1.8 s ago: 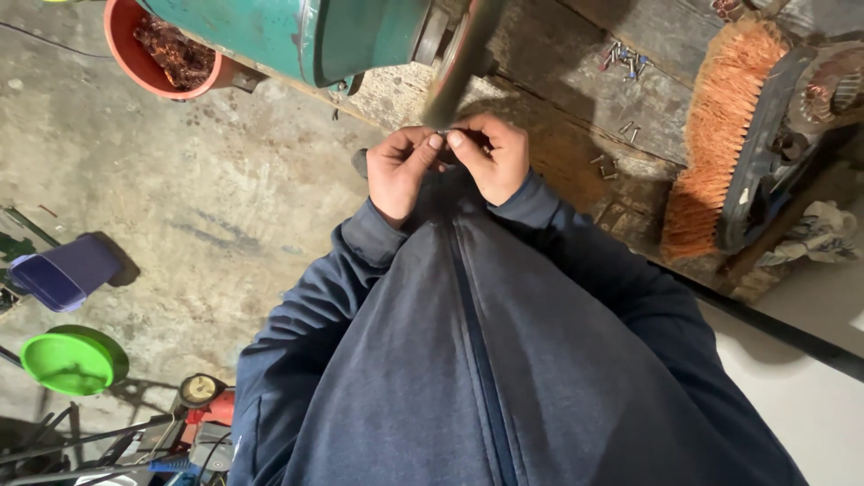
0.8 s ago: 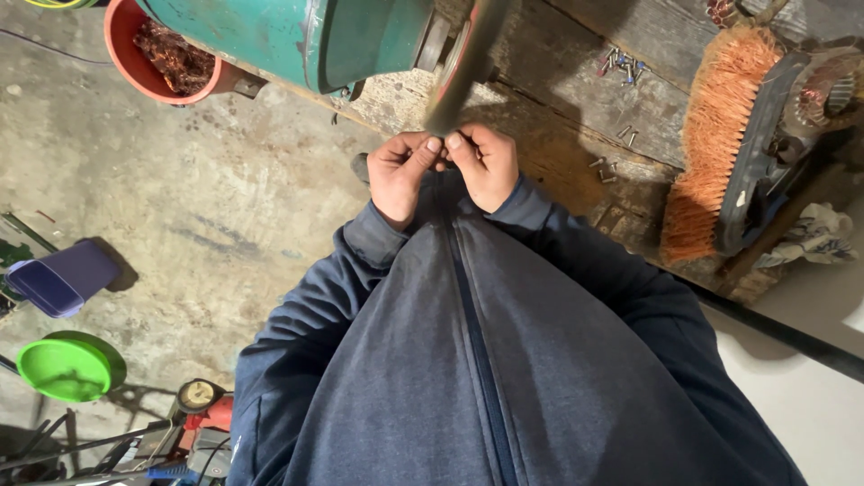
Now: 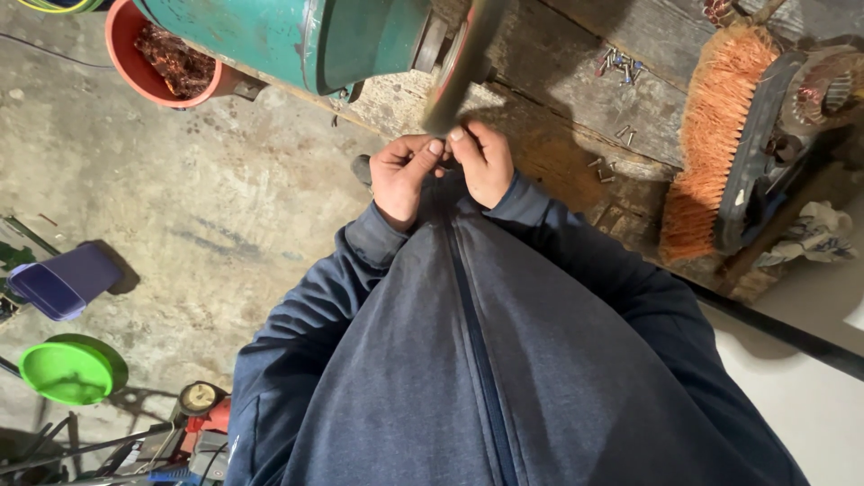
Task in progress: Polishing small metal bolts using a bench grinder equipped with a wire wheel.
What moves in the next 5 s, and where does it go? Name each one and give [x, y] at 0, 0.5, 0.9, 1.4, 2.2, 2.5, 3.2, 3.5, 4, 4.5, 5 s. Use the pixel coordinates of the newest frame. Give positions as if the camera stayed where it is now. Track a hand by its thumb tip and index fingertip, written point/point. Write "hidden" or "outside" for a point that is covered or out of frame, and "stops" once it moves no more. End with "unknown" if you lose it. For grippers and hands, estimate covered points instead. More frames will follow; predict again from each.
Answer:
small metal bolt: [445, 139] [446, 141] [445, 141] [443, 146] [441, 145] [444, 141] [475, 188] [578, 142] [623, 159] hidden hidden
left hand: [434, 146]/[441, 146] [436, 147]/[443, 147] [436, 147]/[442, 150] [433, 155]/[436, 143] [434, 157]/[430, 147] [435, 141]/[434, 140] [470, 192]/[464, 179] [470, 197]/[473, 180] [486, 198]/[489, 187] stops
right hand: [455, 132]/[449, 143] [456, 130]/[451, 147] [455, 122]/[458, 152] [454, 137]/[452, 156] [445, 151]/[441, 148] [449, 142]/[441, 145] [473, 185]/[475, 177] [574, 153]/[581, 147] [630, 165]/[634, 158] [632, 140]/[644, 118] [618, 141]/[623, 138]

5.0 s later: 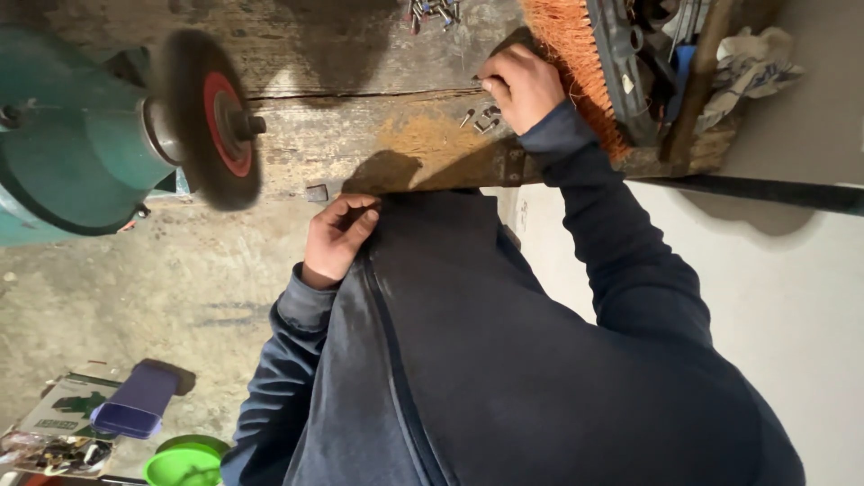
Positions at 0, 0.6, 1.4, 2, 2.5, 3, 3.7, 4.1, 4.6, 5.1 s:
small metal bolt: hidden hidden hidden hidden hidden hidden hidden [314, 217] [296, 207] [281, 205]
left hand: [374, 216]/[374, 204] [371, 215]/[371, 203] [376, 214]/[377, 202] [374, 217]/[374, 204] [345, 242]/[347, 233] [348, 226]/[349, 220] [344, 208]/[344, 195] [321, 220]/[329, 200] [300, 211]/[306, 193] [288, 208]/[294, 195]
right hand: [486, 82]/[489, 75] [497, 102]/[499, 94] [477, 111]/[476, 106] [444, 106]/[445, 99] outside outside [336, 115]/[329, 114] [311, 228]/[305, 219] [292, 220]/[290, 211] [278, 219]/[277, 213]

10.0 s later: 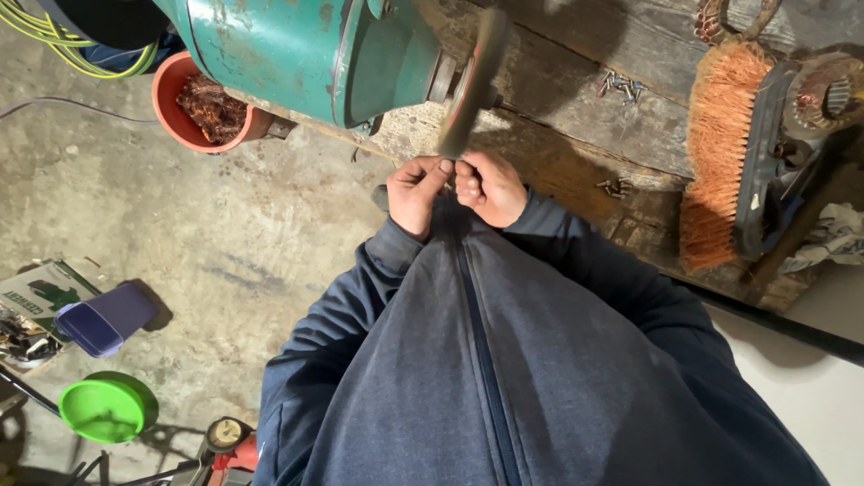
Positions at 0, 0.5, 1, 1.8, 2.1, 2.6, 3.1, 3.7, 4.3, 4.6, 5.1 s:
left hand: [445, 165]/[449, 168] [438, 170]/[442, 161] [440, 167]/[447, 165] [440, 169]/[445, 168] [445, 169]/[441, 169] [440, 165]/[438, 172] [438, 163]/[436, 173] [439, 168]/[436, 177] [438, 163]/[433, 175] [437, 166]/[434, 177] [458, 200]/[458, 201]
right hand: [465, 151]/[473, 173] [461, 164]/[463, 164] [459, 166]/[462, 159] [457, 172]/[448, 167] [454, 171]/[448, 175] [450, 169]/[447, 169] [450, 168]/[448, 161] [454, 174]/[451, 166] [451, 169]/[448, 163] [453, 174]/[448, 169] [585, 182]/[592, 179]

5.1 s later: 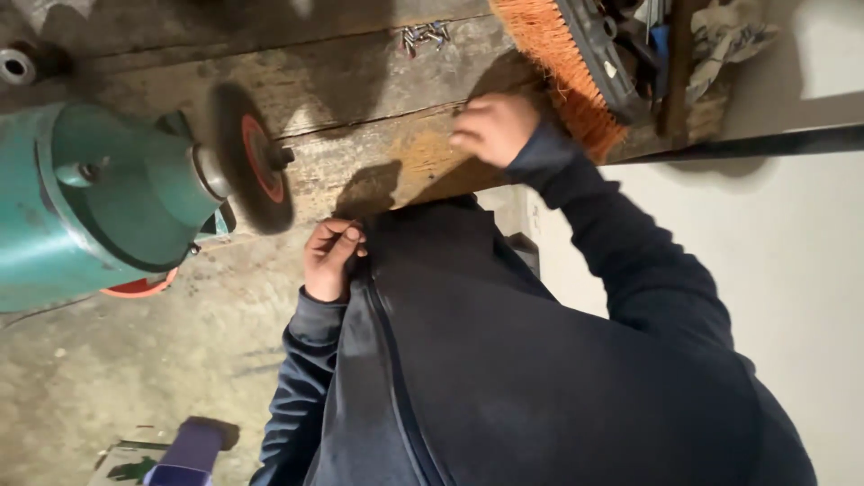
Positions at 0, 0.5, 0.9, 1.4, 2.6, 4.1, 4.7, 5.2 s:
left hand: [349, 231]/[351, 230] [377, 226]/[379, 227] [372, 227]/[375, 228] [376, 227]/[377, 226] [318, 227]/[323, 219] stops
right hand: [453, 139]/[460, 129] [487, 127]/[477, 119] [447, 71]/[440, 59] [417, 74]/[414, 67] [318, 224]/[320, 217] [319, 214]/[327, 214] stops

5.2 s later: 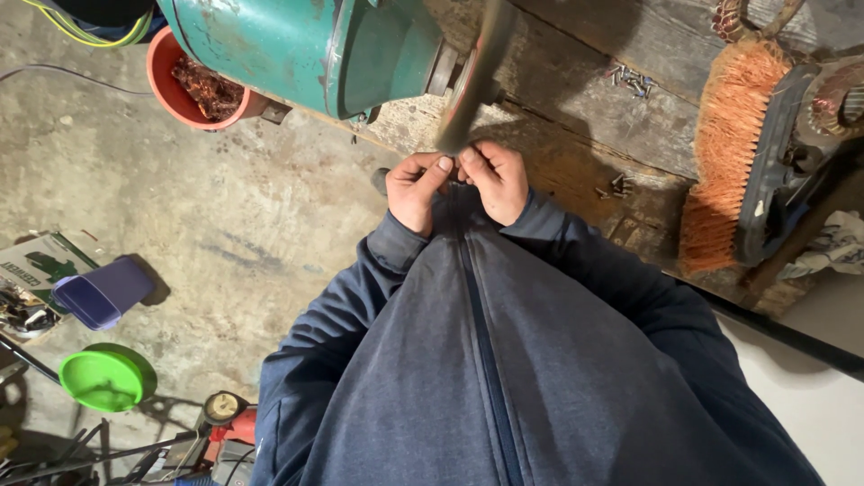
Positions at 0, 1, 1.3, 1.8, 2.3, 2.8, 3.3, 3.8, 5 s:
small metal bolt: [454, 158] [457, 159] [452, 169] [441, 158] [441, 158] [441, 159] [443, 162] [471, 206] hidden
left hand: [443, 164]/[447, 164] [445, 166]/[452, 166] [440, 172]/[444, 165] [431, 159]/[435, 164] [432, 157]/[433, 165] [434, 157]/[434, 166] [434, 162]/[436, 167] [459, 194]/[461, 192] [488, 204]/[490, 202]
right hand: [465, 153]/[460, 167] [469, 149]/[462, 169] [453, 174]/[450, 176] [442, 165]/[439, 164] [442, 164]/[441, 161] [444, 165]/[442, 157] [445, 169]/[443, 162] [470, 198]/[473, 191] [642, 112]/[647, 95]

